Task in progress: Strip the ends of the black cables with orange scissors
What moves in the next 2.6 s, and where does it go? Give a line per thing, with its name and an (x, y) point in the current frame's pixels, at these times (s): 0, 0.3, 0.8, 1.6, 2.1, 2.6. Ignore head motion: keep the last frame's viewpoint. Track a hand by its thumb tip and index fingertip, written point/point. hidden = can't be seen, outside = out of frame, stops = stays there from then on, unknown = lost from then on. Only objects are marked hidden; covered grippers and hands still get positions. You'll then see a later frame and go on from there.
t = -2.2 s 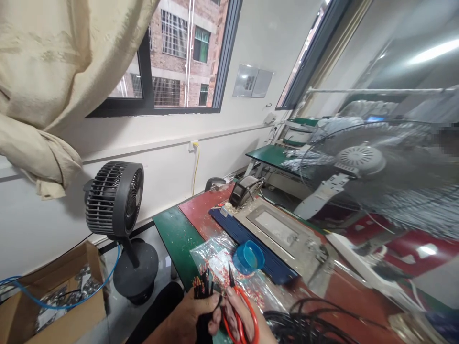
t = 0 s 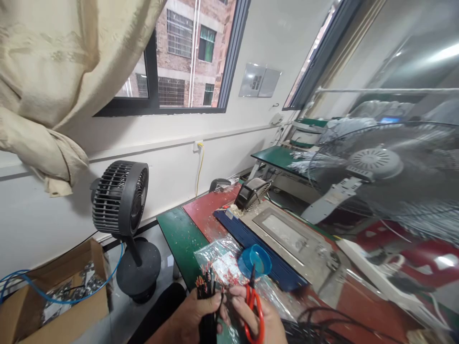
orange-handled scissors: (252, 297) (247, 298) (245, 300) (250, 306) (271, 302) (295, 298)
bundle of black cables: (207, 299) (206, 298) (208, 301) (206, 300) (203, 301) (197, 303)
single black cable: (224, 309) (224, 306) (227, 311) (229, 311) (252, 306) (279, 301)
left hand: (222, 292)/(226, 306) (220, 290)/(224, 297) (228, 303)/(229, 307) (222, 295)/(225, 296) (215, 290)/(216, 294) (208, 289)/(212, 298)
right hand: (232, 299)/(228, 293) (228, 303)/(226, 294) (224, 305)/(225, 298) (232, 306)/(231, 293) unknown

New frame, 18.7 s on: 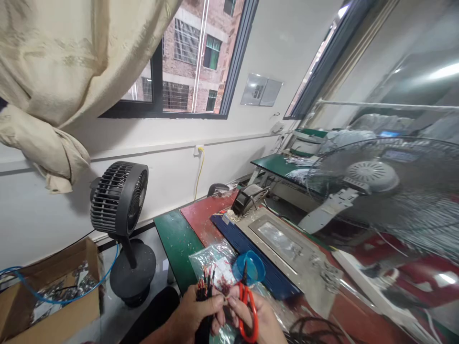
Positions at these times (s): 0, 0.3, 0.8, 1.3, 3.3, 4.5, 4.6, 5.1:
orange-handled scissors: (245, 297) (245, 296) (244, 298) (246, 295) hidden (234, 299) stops
bundle of black cables: (204, 300) (204, 301) (204, 303) (200, 299) (198, 293) (204, 303) stops
left hand: (225, 295)/(222, 319) (224, 297)/(224, 311) (225, 301)/(225, 313) (219, 293)/(221, 305) (217, 285)/(217, 290) (222, 300)/(223, 319) (222, 298)/(222, 316) (219, 293)/(219, 314)
right hand: (230, 298)/(228, 306) (230, 298)/(227, 302) (229, 302)/(231, 313) (227, 303)/(227, 289) unknown

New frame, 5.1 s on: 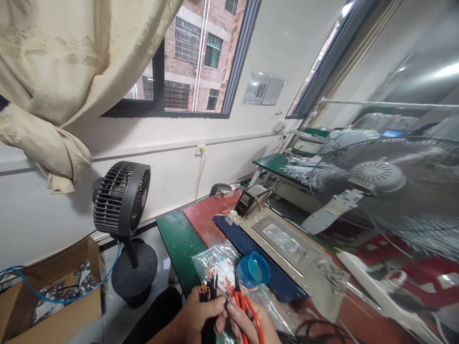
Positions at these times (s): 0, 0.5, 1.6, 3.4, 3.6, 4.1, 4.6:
orange-handled scissors: (240, 301) (240, 300) (243, 302) hidden (303, 293) (281, 282) (279, 280)
single black cable: (229, 313) (230, 314) (231, 316) hidden (296, 315) (275, 312) (273, 312)
left hand: (225, 296)/(224, 317) (226, 296)/(226, 320) (227, 300)/(225, 323) (213, 280)/(219, 299) (219, 295)/(226, 305) (218, 297)/(222, 300) (217, 297)/(220, 311)
right hand: (227, 302)/(226, 324) (230, 295)/(229, 326) (234, 291)/(231, 325) unknown

